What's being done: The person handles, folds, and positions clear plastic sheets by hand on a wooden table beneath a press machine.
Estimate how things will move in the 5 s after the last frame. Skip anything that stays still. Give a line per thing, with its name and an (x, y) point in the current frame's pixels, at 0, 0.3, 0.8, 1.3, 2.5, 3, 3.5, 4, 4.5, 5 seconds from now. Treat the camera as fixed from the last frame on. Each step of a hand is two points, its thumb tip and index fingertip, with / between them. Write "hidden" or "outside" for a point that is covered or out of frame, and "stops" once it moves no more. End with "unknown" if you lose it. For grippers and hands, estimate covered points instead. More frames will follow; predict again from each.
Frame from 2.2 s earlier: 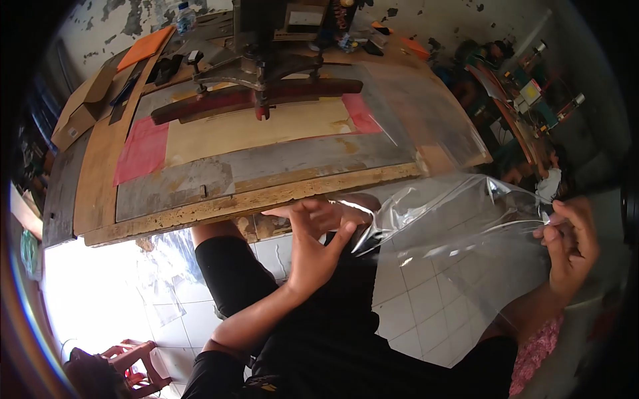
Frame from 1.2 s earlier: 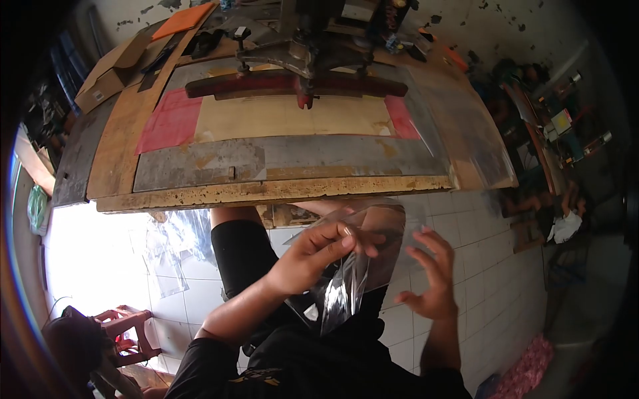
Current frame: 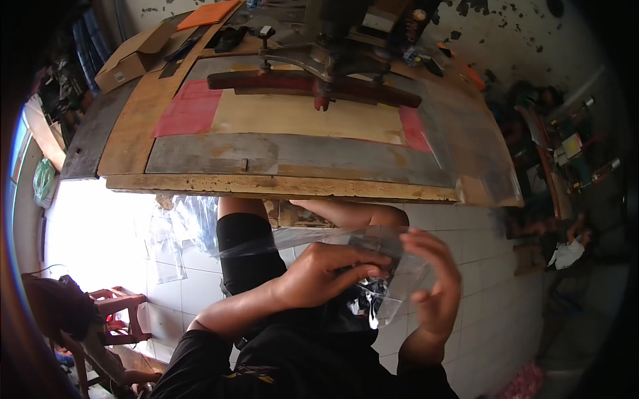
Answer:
clear plastic sheet: (354, 274) (352, 273) (350, 274) (336, 276) (336, 218) (326, 199) (325, 198) (329, 191) (330, 212) (328, 207)
left hand: (370, 271)/(381, 260) (374, 265)/(385, 245) (360, 260)/(374, 249) (354, 265)/(348, 242) (259, 120)/(254, 125) (257, 122)/(255, 123) (255, 121)/(257, 123) (253, 125)/(259, 120) (260, 134)/(259, 107) (261, 138)/(265, 117)
right hand: (417, 280)/(414, 239) (372, 274)/(382, 231) (374, 260)/(379, 235) (371, 251)/(371, 234) (399, 127)/(397, 132) (385, 129)/(382, 130) (385, 132)/(384, 126) (386, 132)/(383, 121) (399, 142)/(397, 135) (398, 138)/(397, 143)

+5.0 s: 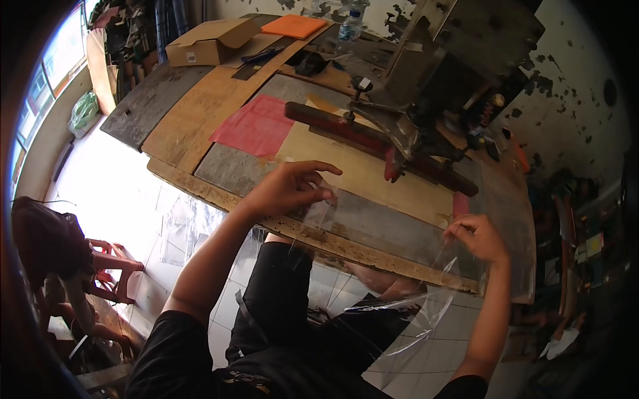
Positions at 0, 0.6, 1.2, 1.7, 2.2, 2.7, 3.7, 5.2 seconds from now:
clear plastic sheet: (369, 279) (373, 277) (369, 277) (366, 278) (373, 273) (374, 271) (377, 272) (376, 242)
left hand: (329, 195)/(338, 174) (328, 188)/(336, 170) (325, 187)/(332, 168) (324, 187)/(330, 169) (326, 186)/(331, 168) (324, 184)/(329, 166) (323, 183)/(326, 164) (334, 164)/(338, 159)
right hand: (450, 231)/(447, 234) (448, 230)/(450, 234) (445, 250)/(449, 238) (440, 257)/(438, 251) (452, 238)/(451, 240) (453, 235)/(456, 237) (461, 237)/(465, 223) (434, 201)/(436, 195)

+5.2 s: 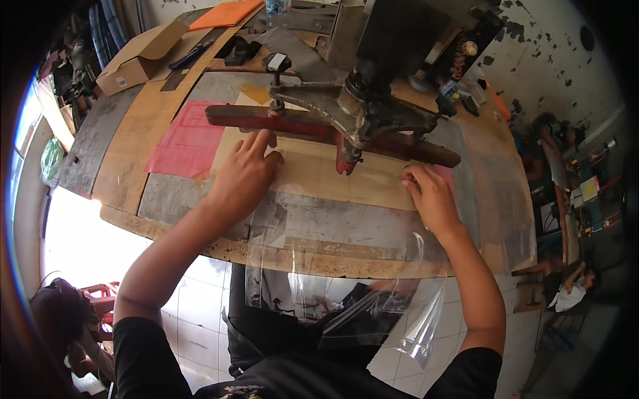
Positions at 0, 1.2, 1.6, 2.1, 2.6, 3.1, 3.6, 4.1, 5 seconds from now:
clear plastic sheet: (341, 249) (347, 240) (341, 231) (344, 228) (336, 229) stops
left hand: (273, 167)/(277, 160) (291, 194)/(287, 157) (284, 191)/(283, 154) stops
right hand: (407, 183)/(408, 176) (401, 202)/(411, 175) (398, 197)/(408, 172) stops

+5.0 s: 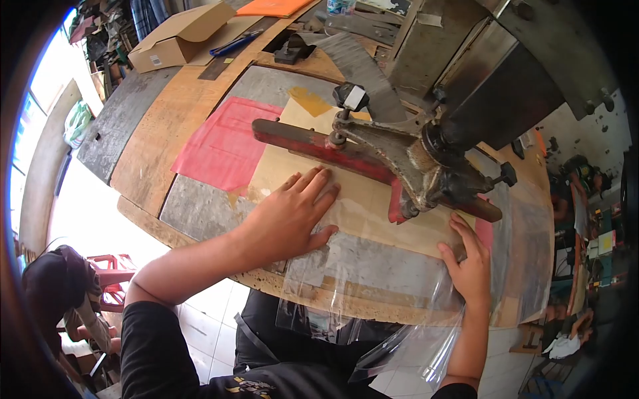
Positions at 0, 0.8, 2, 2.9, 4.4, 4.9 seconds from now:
clear plastic sheet: (371, 271) (387, 286) (389, 301) stops
left hand: (332, 228)/(335, 186) (303, 247)/(300, 222) (253, 281)/(240, 258) stops
right hand: (442, 246)/(455, 223) (470, 269)/(473, 257) (464, 329)/(480, 311) (463, 329)/(478, 310) (463, 330)/(478, 310) (464, 335)/(479, 314)

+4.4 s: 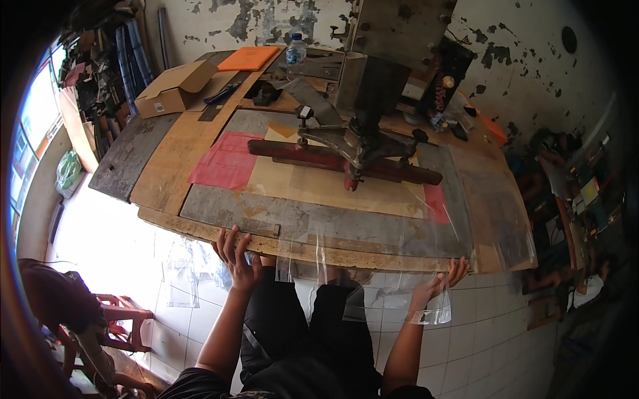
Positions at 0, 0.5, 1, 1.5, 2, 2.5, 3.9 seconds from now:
clear plastic sheet: (359, 244) (359, 244) (359, 244) (361, 241) (345, 265) (353, 262) (339, 263)
left hand: (256, 253)/(246, 235) (255, 254)/(246, 235) (257, 255)/(248, 236) (255, 255)/(247, 237) (234, 246)/(223, 225) (299, 220)/(290, 201) (273, 206)/(274, 212)
right hand: (442, 273)/(453, 258) (443, 275)/(453, 259) (475, 250)/(469, 240) (434, 220)/(431, 221) (419, 247)/(422, 226) (431, 262)/(435, 245) (427, 253)/(432, 234)

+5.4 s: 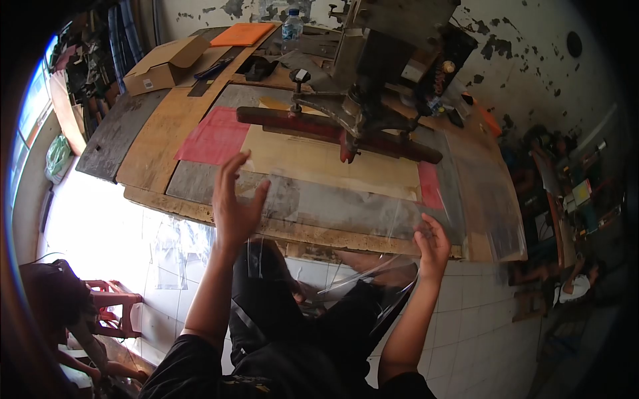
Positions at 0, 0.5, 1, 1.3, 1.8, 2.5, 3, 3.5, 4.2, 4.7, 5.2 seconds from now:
clear plastic sheet: (334, 249) (311, 242) (270, 256) (267, 249) (263, 250) (264, 292) (305, 308) (309, 302) (321, 294) (328, 253) (322, 241)
left hand: (267, 183)/(254, 162) (359, 288)/(361, 271) (278, 276)/(282, 271) (200, 269)/(198, 263) (196, 232)/(184, 230) (307, 301)/(290, 292) (320, 281)/(310, 271) (322, 289)/(307, 266) (302, 268)/(297, 259) (289, 226)/(283, 212) (267, 223)/(245, 182)
right hand: (417, 233)/(424, 214) (383, 269)/(394, 254) (355, 293)/(365, 259) (398, 280)/(396, 279) (398, 298)/(391, 297) (312, 334)/(337, 272) (322, 292)/(328, 267) (334, 271)/(340, 261) (367, 241)/(369, 239) (400, 214)/(396, 213) (404, 212)/(398, 212)

